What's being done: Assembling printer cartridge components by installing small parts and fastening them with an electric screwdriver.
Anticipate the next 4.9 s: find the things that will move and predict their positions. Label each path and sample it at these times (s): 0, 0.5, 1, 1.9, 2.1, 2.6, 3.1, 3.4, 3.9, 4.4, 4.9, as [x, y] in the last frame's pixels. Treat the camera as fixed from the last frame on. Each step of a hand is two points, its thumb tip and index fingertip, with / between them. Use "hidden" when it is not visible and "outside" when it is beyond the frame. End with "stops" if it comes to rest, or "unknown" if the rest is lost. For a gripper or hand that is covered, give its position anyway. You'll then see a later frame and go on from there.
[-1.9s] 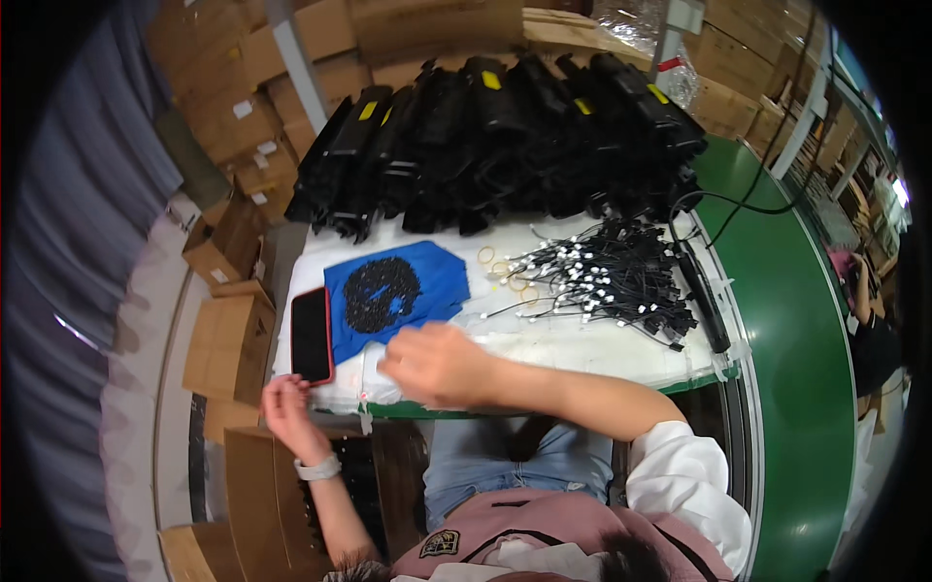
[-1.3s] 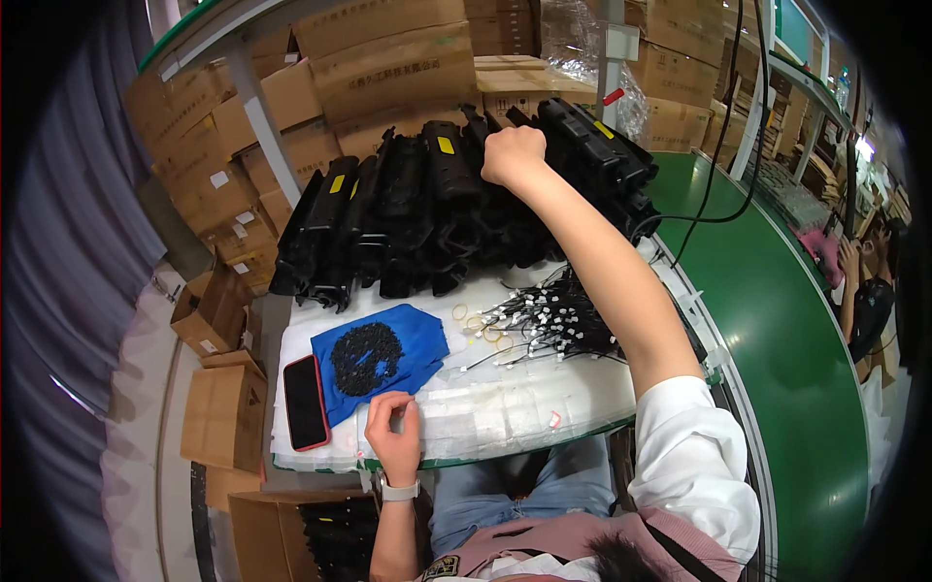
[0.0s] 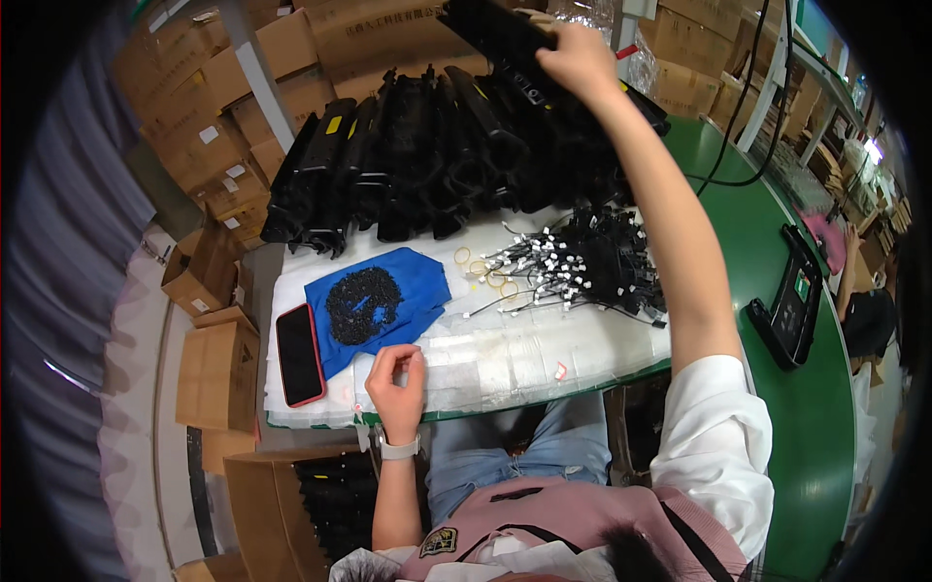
black plastic cartridge shell: [513, 44] [500, 320] [520, 371] [515, 377] stops
black plastic cartridge shell: [513, 55] [505, 322] [519, 314] [498, 317] [521, 309] stops
black electric screwdriver: [670, 267] [670, 267] [670, 267] [670, 267] [670, 267] [669, 255] [742, 262] [729, 296] [714, 313] [710, 317] [710, 324]
left hand: [417, 356]/[416, 353] [474, 351]/[436, 304] [476, 393]/[441, 345] [490, 408]/[458, 356] [407, 347]/[395, 327] [353, 301]/[344, 308] [411, 296]/[410, 296] [565, 342]/[562, 338] [584, 358]/[589, 351] [582, 370]/[586, 361] [571, 278]/[573, 260]
right hand: [546, 53]/[550, 45] [574, 320]/[563, 292] [594, 342]/[577, 319] [573, 340]/[566, 321] [641, 288]/[645, 266] [670, 272]/[684, 262] [746, 264]/[730, 214] [780, 301]/[747, 225] [771, 304]/[752, 247] [765, 308]/[749, 250] [753, 307]/[736, 260]

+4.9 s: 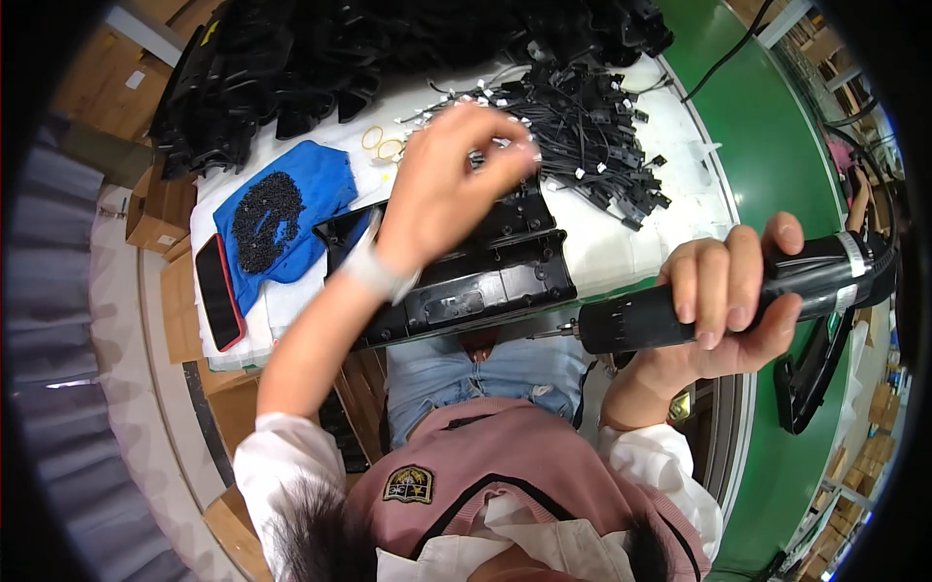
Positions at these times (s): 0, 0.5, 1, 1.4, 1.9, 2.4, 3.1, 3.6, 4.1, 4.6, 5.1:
black electric screwdriver: [724, 300] [740, 315] [704, 309] [678, 305] [633, 299] [461, 258] [376, 245] [371, 266] [550, 297] [497, 297] [491, 313]
black cable with white connector: hidden hidden [418, 77] [357, 134] [350, 207] [356, 218] [361, 224] [357, 217] [349, 233] stops
small black screw: [533, 336] [574, 352] [554, 354] [524, 348] [480, 339] hidden hidden hidden hidden hidden hidden
left hand: [514, 169]/[518, 142] [500, 68]/[495, 65] [357, 108]/[387, 87] [317, 151]/[337, 122] [434, 237]/[439, 227] [446, 239]/[439, 232] [446, 242]/[438, 235] [433, 236]/[429, 226] [270, 223]/[264, 221] [293, 235]/[292, 225] [370, 302]/[378, 282]
right hand: [799, 308]/[791, 214] [781, 319]/[777, 252] [762, 315]/[756, 240] unknown

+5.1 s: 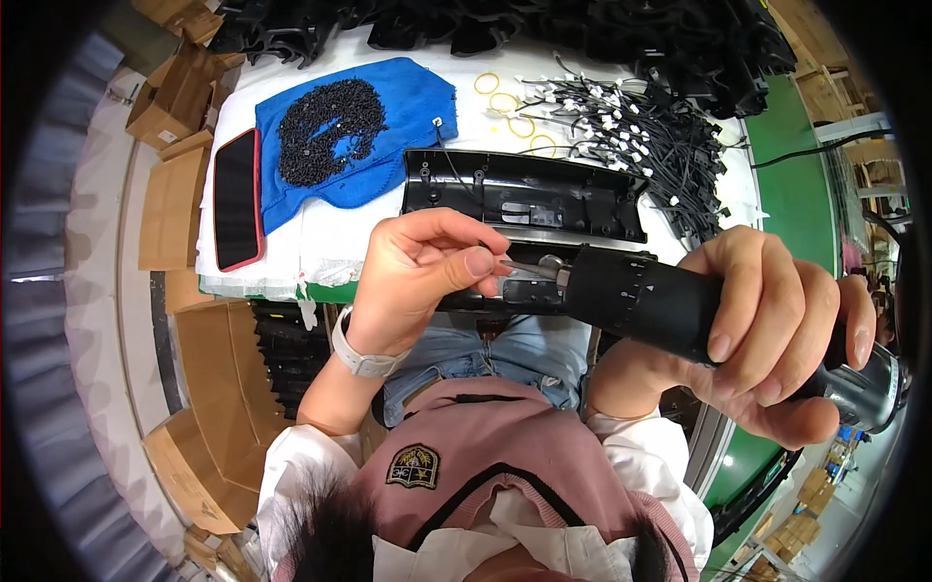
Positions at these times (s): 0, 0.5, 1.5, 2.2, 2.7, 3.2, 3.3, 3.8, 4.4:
black electric screwdriver: [721, 323] [722, 333] [702, 341] [699, 266] [678, 239] [647, 251] [656, 241] [705, 270] [725, 337]
left hand: [489, 259]/[498, 238] [490, 270]/[508, 249] [489, 263]/[501, 253] [468, 246]/[466, 235] [457, 229]/[457, 216] [466, 221]/[463, 210] [470, 219]/[463, 208] [463, 226]/[456, 223] [527, 315]/[530, 305]
right hand: [817, 441]/[853, 354] [806, 449]/[845, 363] [754, 472]/[812, 396] [707, 317]/[755, 211] [631, 267]/[687, 179] [576, 271]/[628, 207] [575, 264]/[627, 205] [752, 341]/[774, 237] [790, 409]/[806, 331]

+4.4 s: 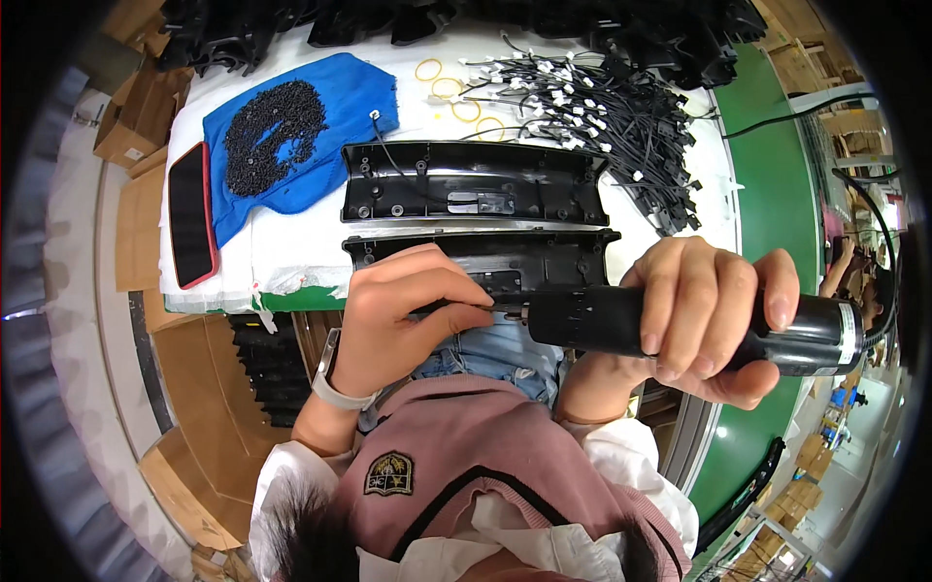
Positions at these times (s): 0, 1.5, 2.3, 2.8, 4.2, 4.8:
black electric screwdriver: [692, 326] [732, 374] [650, 403] [603, 380] [588, 367] [562, 377]
small black screw: [492, 307] [610, 356] [530, 298] hidden hidden hidden
left hand: [479, 311]/[480, 301] [559, 68]/[584, 46] [480, 306]/[481, 295] [470, 323]/[482, 296] [469, 309]/[469, 305] [470, 307]/[470, 307]
right hand: [771, 403]/[786, 316] [770, 405]/[779, 362] [635, 486]/[690, 426] [578, 464]/[625, 399] [571, 462]/[624, 381] [528, 441]/[571, 380]

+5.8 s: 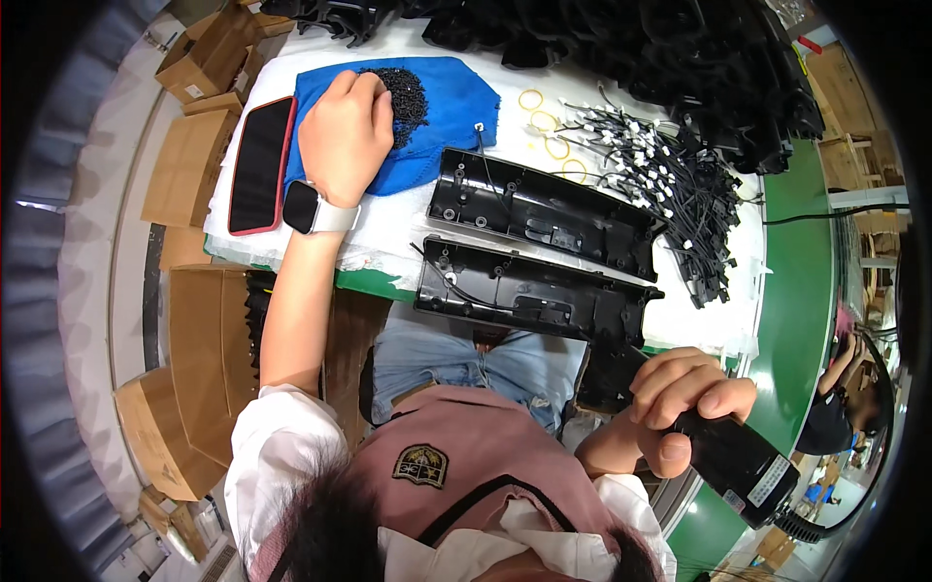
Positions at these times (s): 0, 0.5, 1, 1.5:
black electric screwdriver: [692, 429] [705, 413] [687, 420] [660, 425]
small black screw: hidden [542, 358] [538, 367] [562, 317]
left hand: [388, 96]/[382, 99] [533, 347]/[534, 343] [527, 367]/[528, 357] [519, 359]/[524, 326]
right hand: [668, 447]/[718, 397] [770, 485]/[792, 426] [747, 500]/[774, 440] [648, 507]/[689, 452]

